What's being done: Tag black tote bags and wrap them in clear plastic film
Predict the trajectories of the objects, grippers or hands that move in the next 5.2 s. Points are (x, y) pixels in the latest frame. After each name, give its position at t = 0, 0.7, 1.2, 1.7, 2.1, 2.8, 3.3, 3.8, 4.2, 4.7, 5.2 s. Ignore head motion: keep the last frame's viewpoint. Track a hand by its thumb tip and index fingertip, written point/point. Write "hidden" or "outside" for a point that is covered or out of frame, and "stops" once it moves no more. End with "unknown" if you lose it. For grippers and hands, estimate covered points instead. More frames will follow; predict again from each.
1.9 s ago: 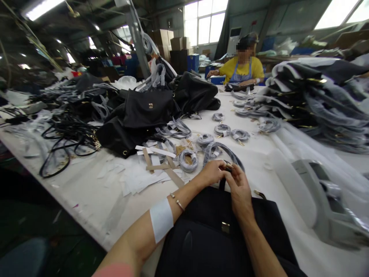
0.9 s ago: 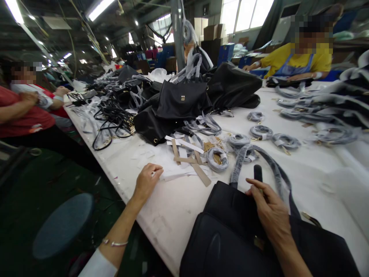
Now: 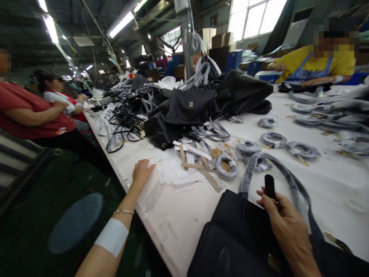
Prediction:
black tote bag with gold clasp: (265, 254) (268, 259) outside outside outside outside outside outside outside outside outside
translucent white paper strip: (153, 160) (154, 170) (226, 171) (256, 196) (245, 183) (238, 193) (246, 197) (234, 195) (233, 206) stops
left hand: (155, 164)/(153, 164) (154, 174)/(152, 171) (212, 177)/(207, 183) (257, 203)/(255, 195) (241, 185)/(235, 190) (229, 188)/(228, 189) (240, 194)/(235, 196) (228, 196)/(235, 196) (229, 206)/(234, 206) (233, 208)/(232, 204) (242, 208)/(232, 212)
right hand: (263, 196)/(262, 191) (262, 196)/(260, 192) (267, 196)/(262, 184) (265, 195)/(262, 200) (278, 194)/(277, 185) (254, 200)/(249, 194) (257, 200)/(254, 193) (260, 192)/(246, 203) (250, 200)/(249, 199) (250, 200)/(248, 199) (259, 198)/(256, 203)

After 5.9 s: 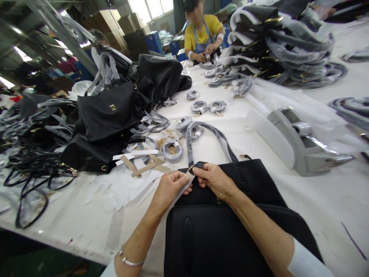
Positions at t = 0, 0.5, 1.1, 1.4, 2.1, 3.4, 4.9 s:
left hand: (191, 177)/(190, 182) (191, 178)/(190, 182) (191, 180)/(189, 180) (190, 179)/(187, 180) (192, 177)/(188, 177) (179, 191)/(176, 192) (192, 178)/(188, 182)

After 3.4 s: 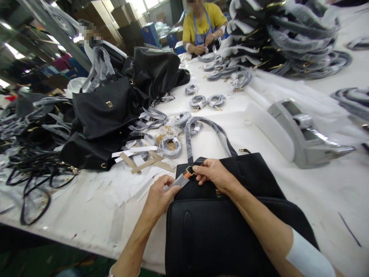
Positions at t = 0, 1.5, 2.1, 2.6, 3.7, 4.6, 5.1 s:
black tote bag with gold clasp: (223, 214) (224, 214) (225, 213) (223, 212) (224, 213) (226, 201) (227, 198)
translucent white paper strip: (178, 183) (182, 181) (178, 190) (180, 195) (189, 196) (191, 185) (189, 179)
left hand: (179, 186)/(176, 187) (191, 173)/(188, 176) (197, 169)/(190, 173) (200, 170)/(192, 172) (206, 165)/(204, 172) (196, 164)/(196, 168) unknown
right hand: (191, 167)/(197, 171) (192, 169)/(198, 173) (195, 162)/(200, 173) (197, 161)/(202, 171) (199, 158)/(204, 169) (196, 160)/(198, 168) unknown

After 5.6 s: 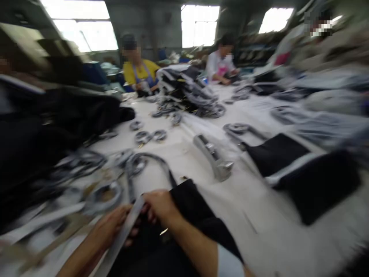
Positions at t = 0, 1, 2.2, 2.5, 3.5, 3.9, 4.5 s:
black tote bag with gold clasp: (173, 242) (168, 270) stops
translucent white paper strip: (123, 235) (115, 261) (127, 236) (126, 243) (128, 243) (129, 243) (128, 234)
left hand: (142, 198)/(146, 203) (134, 228)/(126, 237) (135, 225)/(135, 238) (139, 217)/(142, 229) (134, 224)/(139, 235) (137, 225)/(136, 236) (139, 213)/(136, 224)
right hand: (158, 189)/(157, 190) (137, 210)/(144, 222) (139, 203)/(145, 221) (136, 211)/(143, 222) (136, 216)/(143, 222) (134, 220)/(140, 225) (140, 199)/(144, 216)

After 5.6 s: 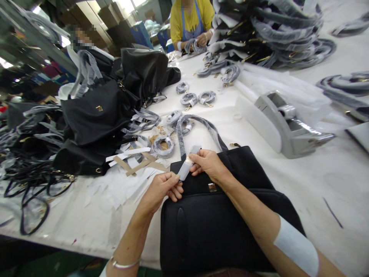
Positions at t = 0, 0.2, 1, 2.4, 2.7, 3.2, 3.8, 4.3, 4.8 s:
black tote bag with gold clasp: (216, 207) (216, 207) (215, 204) (219, 196) (219, 195) (219, 196) (218, 197) stops
translucent white paper strip: (187, 165) (188, 164) (188, 145) (195, 139) (196, 137) (201, 144) (206, 152) stops
left hand: (181, 176)/(179, 186) (187, 170)/(184, 180) (177, 141)/(178, 146) (172, 124)/(174, 128) (176, 120)/(177, 126) (189, 140)/(185, 149) (205, 176)/(203, 163) (199, 172)/(214, 162) (209, 172)/(219, 166)
right hand: (189, 156)/(190, 160) (185, 159)/(190, 163) (200, 150)/(196, 151) (204, 147)/(205, 149) (202, 146)/(204, 136) (207, 145)/(206, 146) (214, 147)/(208, 146) (214, 147)/(208, 147) (216, 148)/(208, 143)

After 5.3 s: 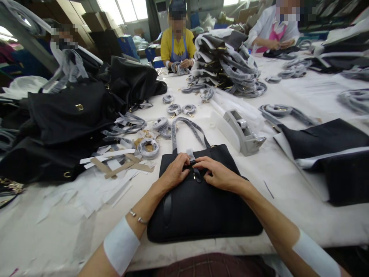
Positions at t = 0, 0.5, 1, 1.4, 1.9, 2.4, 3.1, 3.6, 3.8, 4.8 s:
black tote bag with gold clasp: (199, 191) (199, 198) (196, 197) (196, 197) (196, 199) (195, 201) (197, 196) (197, 198) (197, 200) (197, 203)
translucent white paper strip: (190, 155) (188, 158) (187, 162) (189, 164) stops
left hand: (187, 172)/(190, 167) (189, 182)/(191, 174) (188, 182)/(189, 171) (187, 181)/(188, 172) (190, 187)/(191, 175) (189, 202)/(189, 192) (170, 181)/(164, 169) (161, 191)/(156, 185) (164, 191)/(161, 186) (160, 191)/(156, 190)
right hand: (209, 178)/(193, 170) (199, 174)/(193, 173) (197, 176)/(192, 179) (199, 179)/(192, 181) (199, 184)/(192, 184) (197, 181)/(193, 185) (219, 176)/(215, 175) (233, 173)/(234, 167) (232, 174)/(234, 169) (232, 186)/(233, 190)

